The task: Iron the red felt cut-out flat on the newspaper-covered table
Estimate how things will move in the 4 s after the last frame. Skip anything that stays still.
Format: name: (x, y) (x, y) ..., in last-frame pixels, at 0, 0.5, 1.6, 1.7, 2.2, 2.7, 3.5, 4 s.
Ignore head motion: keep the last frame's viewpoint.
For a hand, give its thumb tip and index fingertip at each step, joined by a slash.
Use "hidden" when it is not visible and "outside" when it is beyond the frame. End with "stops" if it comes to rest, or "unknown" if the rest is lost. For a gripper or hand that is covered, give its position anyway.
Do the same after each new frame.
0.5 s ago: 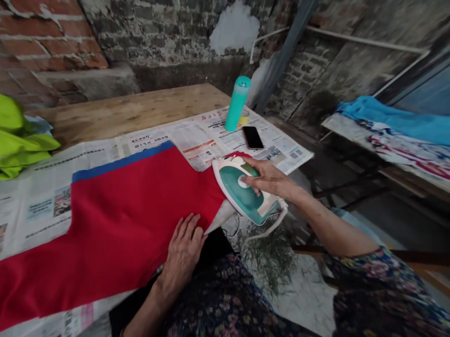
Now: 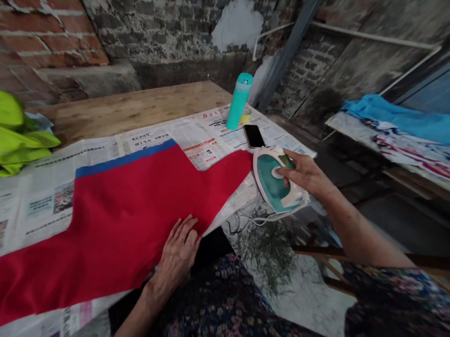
white and teal electric iron: (279, 181) (260, 166) (209, 196) (189, 214) (183, 221) (151, 260) (164, 160) (180, 212)
left hand: (195, 234)/(201, 230) (197, 236)/(201, 232) (193, 255)/(190, 246) (180, 262)/(172, 253) (144, 284)/(139, 272) (139, 284)/(135, 278) (138, 285)/(135, 282) (136, 268)/(129, 260)
right hand: (274, 172)/(269, 160) (256, 159)/(252, 137) (203, 192)/(192, 169) (184, 212)/(164, 192) (176, 217)/(166, 191) (149, 256)/(124, 230) (159, 155)/(155, 149) (174, 207)/(161, 181)

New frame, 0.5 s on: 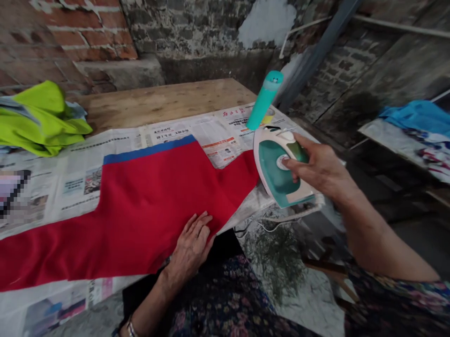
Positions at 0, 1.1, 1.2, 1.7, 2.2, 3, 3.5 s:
white and teal electric iron: (283, 168) (228, 194) (206, 209) (199, 216) (167, 249) (183, 154) (196, 207)
left hand: (209, 232)/(213, 229) (204, 250)/(202, 240) (191, 255)/(185, 246) (156, 270)/(152, 258) (152, 269)/(149, 263) (151, 270)/(149, 267) (151, 254)/(144, 246)
right hand: (280, 161)/(277, 138) (222, 189)/(211, 165) (202, 207)/(183, 185) (193, 210)/(184, 185) (166, 245)/(144, 217) (178, 148)/(175, 143) (192, 201)/(180, 174)

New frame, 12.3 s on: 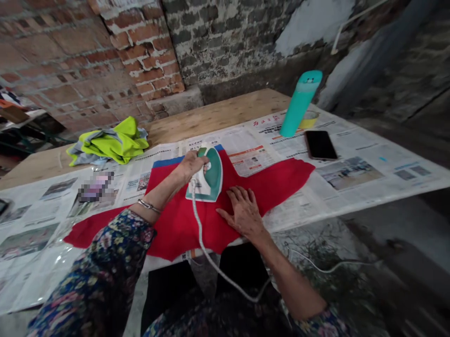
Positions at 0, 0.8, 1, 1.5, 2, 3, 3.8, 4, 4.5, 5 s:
white and teal electric iron: (206, 174) (206, 187) (206, 184) (210, 183) (184, 221) (326, 184) (263, 203) (244, 191) (231, 158) (217, 193)
left hand: (210, 159)/(208, 162) (195, 168)/(197, 174) (180, 196)/(180, 187) (186, 216)/(183, 199) unknown
right hand: (217, 207)/(223, 192) (230, 199)/(224, 190) (233, 198)/(227, 190) (186, 167)/(197, 157) (164, 220)/(165, 194) (313, 168)/(319, 157) (247, 191)/(246, 172) (229, 183)/(231, 165) (215, 151)/(214, 142) (202, 188)/(204, 175)

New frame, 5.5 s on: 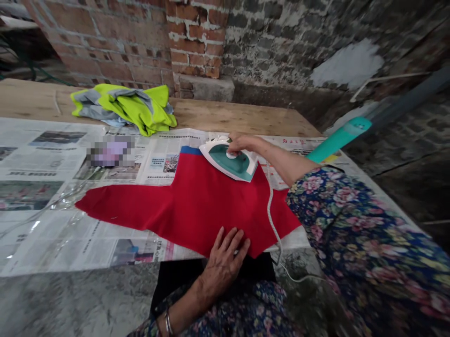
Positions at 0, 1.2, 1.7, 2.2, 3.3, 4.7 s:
white and teal electric iron: (230, 157) (235, 163) (201, 213) (277, 230) (269, 169) (338, 196)
left hand: (237, 254)/(249, 240) (242, 257)/(252, 245) (146, 229)/(147, 215) (145, 229)/(148, 216) (233, 240)/(232, 213) (232, 237)/(230, 212)
right hand: (226, 155)/(226, 151) (219, 154)/(228, 148) (188, 213)/(194, 198) (263, 222)/(265, 211) (260, 155)/(262, 151) (328, 171)/(334, 168)

